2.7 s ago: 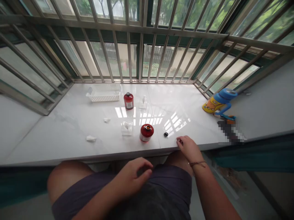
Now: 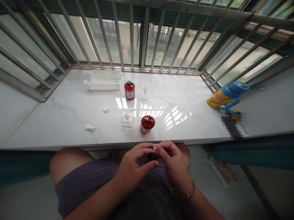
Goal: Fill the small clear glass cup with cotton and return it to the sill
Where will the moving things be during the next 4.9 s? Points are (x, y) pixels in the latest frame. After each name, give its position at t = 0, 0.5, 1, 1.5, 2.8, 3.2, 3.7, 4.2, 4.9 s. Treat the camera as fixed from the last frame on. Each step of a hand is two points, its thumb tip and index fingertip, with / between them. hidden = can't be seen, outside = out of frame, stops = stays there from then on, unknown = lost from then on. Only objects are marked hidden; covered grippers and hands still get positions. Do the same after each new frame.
small black bottle cap: (152, 157) (151, 159) (147, 156) (147, 151) (149, 155) (150, 156) (171, 119) (168, 112) (166, 112)
small white cap liner disc: (155, 147) (154, 148) (155, 148) (154, 151) (152, 153) (150, 155) hidden hidden hidden
left hand: (158, 163)/(158, 153) (156, 167)/(157, 154) (152, 162)/(152, 151) (148, 154)/(148, 146) (148, 158)/(150, 150) (149, 155)/(150, 145) (114, 156)/(103, 165) (75, 164)/(70, 158) (93, 141)/(91, 140)
right hand: (157, 148)/(159, 149) (156, 149)/(157, 150) (157, 150)/(158, 151) (158, 155)/(158, 154) (152, 163)/(148, 156) (151, 160)/(148, 153) (170, 120)/(170, 117) (167, 113)/(168, 111) (146, 131)/(155, 115)

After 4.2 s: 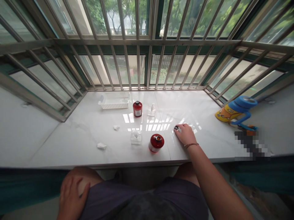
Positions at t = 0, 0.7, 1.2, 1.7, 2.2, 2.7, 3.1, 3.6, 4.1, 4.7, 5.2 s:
clear square dispenser bottle: (136, 139) (136, 139) (135, 138) (125, 147) (139, 172) (140, 179) (142, 176) stops
white pump head: (136, 136) (136, 136) (136, 134) (125, 144) (141, 168) (144, 175) (143, 172) (142, 169) (145, 172) stops
left hand: (86, 185)/(81, 178) (107, 161)/(104, 160) (139, 142)/(135, 129) (129, 152)/(121, 138) (139, 174)/(138, 160) (144, 191)/(143, 168) (143, 188)/(140, 164) (142, 180)/(137, 161) (144, 180)/(138, 162) (140, 178)/(138, 161) (142, 180)/(139, 161)
right hand: (176, 129)/(176, 127) (156, 150)/(164, 133) (155, 158)/(159, 145) (150, 165)/(149, 155) (139, 171)/(142, 167) (142, 181)/(144, 176) (143, 181)/(142, 157) (143, 178)/(150, 150) (146, 176)/(148, 152) (143, 180)/(144, 155) (145, 177)/(149, 150)

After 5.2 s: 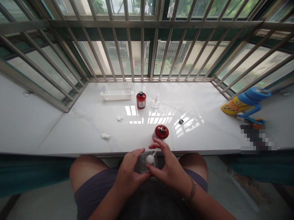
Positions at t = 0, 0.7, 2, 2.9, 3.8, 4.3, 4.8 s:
clear square dispenser bottle: (147, 162) (146, 162) (145, 164) (144, 164) (145, 154) (146, 152) (146, 151)
white pump head: (150, 159) (149, 157) (156, 159) (157, 160) (156, 151) (158, 151) (158, 149)
left hand: (147, 167)/(143, 150) (146, 167)/(143, 150) (151, 173)/(143, 152) (149, 172)/(140, 150) (150, 164)/(142, 145) (151, 160)/(144, 143) (151, 159)/(143, 142)
right hand: (150, 165)/(154, 140) (151, 162)/(155, 141) (156, 164)/(156, 151) (157, 166)/(158, 159) (156, 157)/(156, 150) (156, 156)/(156, 149) (157, 155)/(157, 148)

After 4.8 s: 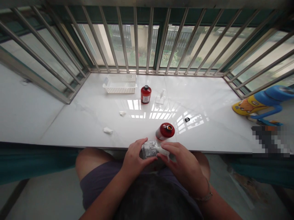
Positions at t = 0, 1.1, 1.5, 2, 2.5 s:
clear square dispenser bottle: (150, 150) (149, 140) stops
white pump head: (164, 150) (158, 152) (141, 153) (103, 130) (103, 133)
left hand: (154, 157)/(147, 140) (155, 158)/(151, 149) (146, 156)/(145, 151) (111, 130)/(109, 125) (103, 136)/(101, 134)
right hand: (162, 156)/(163, 149) (164, 157)/(160, 153) (148, 159)/(139, 154) (152, 160)/(147, 152) (162, 159)/(157, 153)

